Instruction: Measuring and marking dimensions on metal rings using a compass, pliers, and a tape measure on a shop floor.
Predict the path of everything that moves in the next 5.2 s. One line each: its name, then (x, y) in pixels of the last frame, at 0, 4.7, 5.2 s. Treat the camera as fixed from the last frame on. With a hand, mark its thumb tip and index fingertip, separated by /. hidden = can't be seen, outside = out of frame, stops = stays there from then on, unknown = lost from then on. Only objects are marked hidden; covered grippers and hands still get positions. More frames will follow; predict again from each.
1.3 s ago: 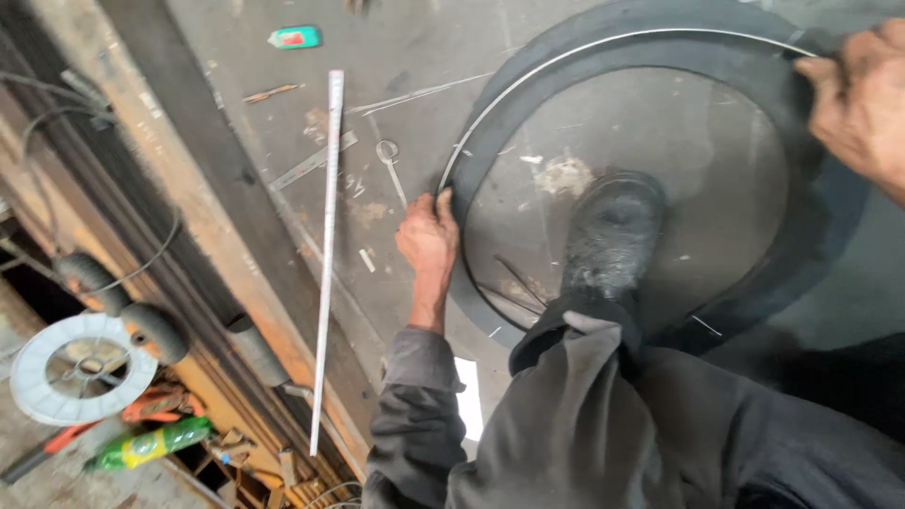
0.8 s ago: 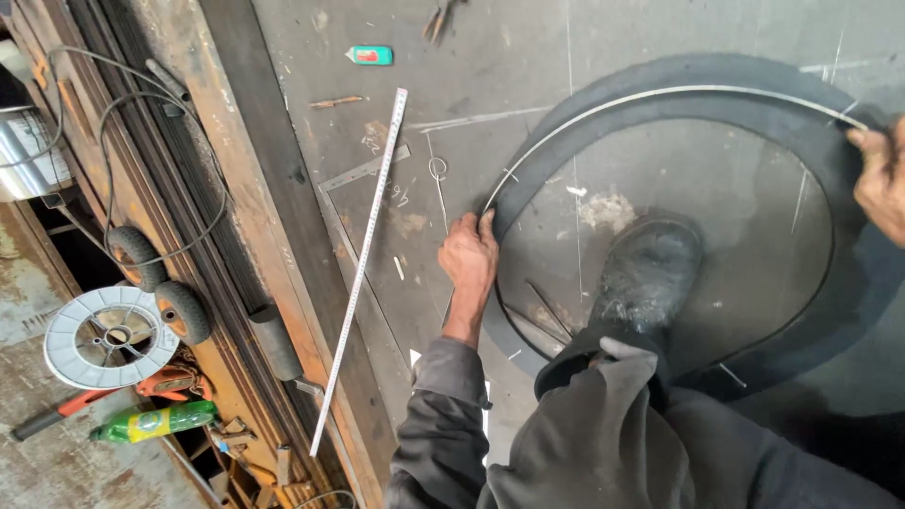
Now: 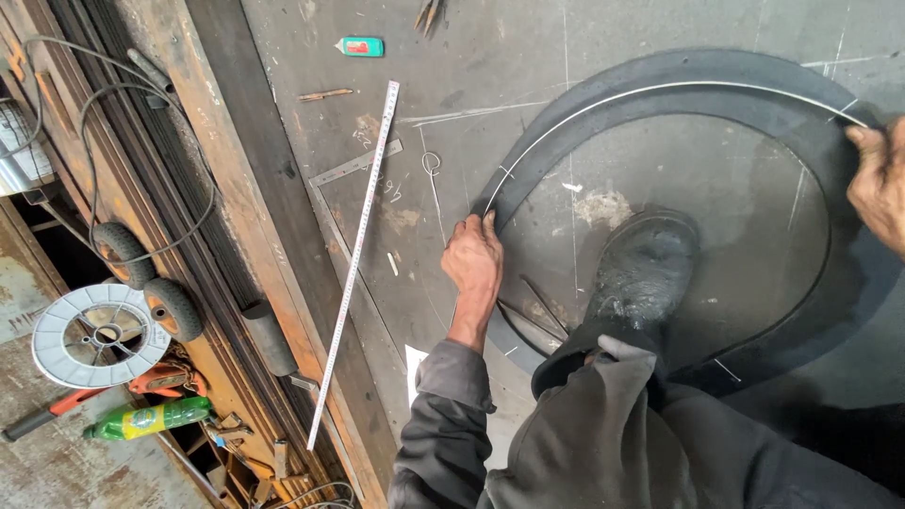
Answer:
long flexible steel ruler: (587, 109) (610, 77) (629, 69)

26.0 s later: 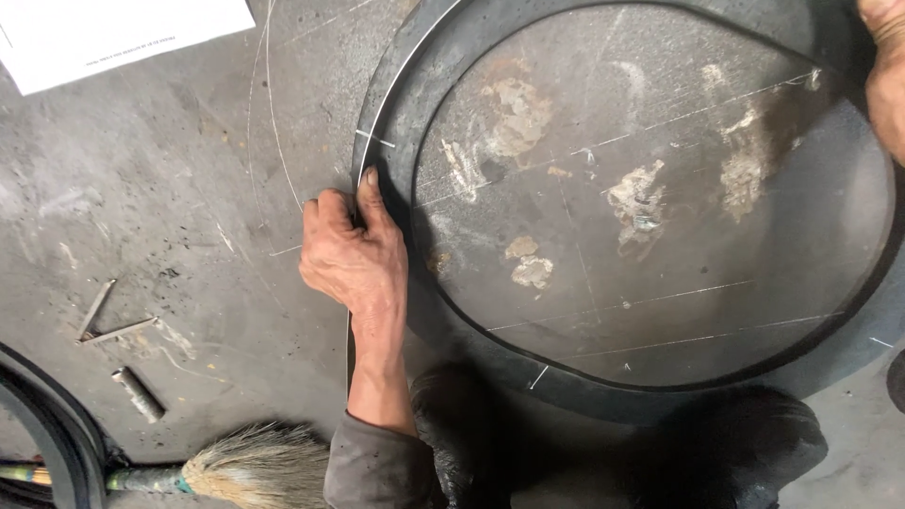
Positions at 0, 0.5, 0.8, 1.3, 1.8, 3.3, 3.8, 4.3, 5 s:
long flexible steel ruler: (417, 49) (399, 75) (416, 53) (439, 33) (452, 19) (59, 275) (56, 316) (8, 258) (8, 258)
metal divider compass: (107, 320) (107, 320) (107, 320) (107, 320) (107, 320) (107, 320) (107, 320) (107, 320) (301, 251)
left hand: (372, 173)/(355, 220) (369, 178)/(355, 220) (370, 183)/(356, 224) (369, 186)/(354, 225) (370, 185)/(356, 225) (163, 440)/(196, 445) (132, 338)/(174, 330) (119, 343)/(101, 338) (154, 295)/(173, 281)

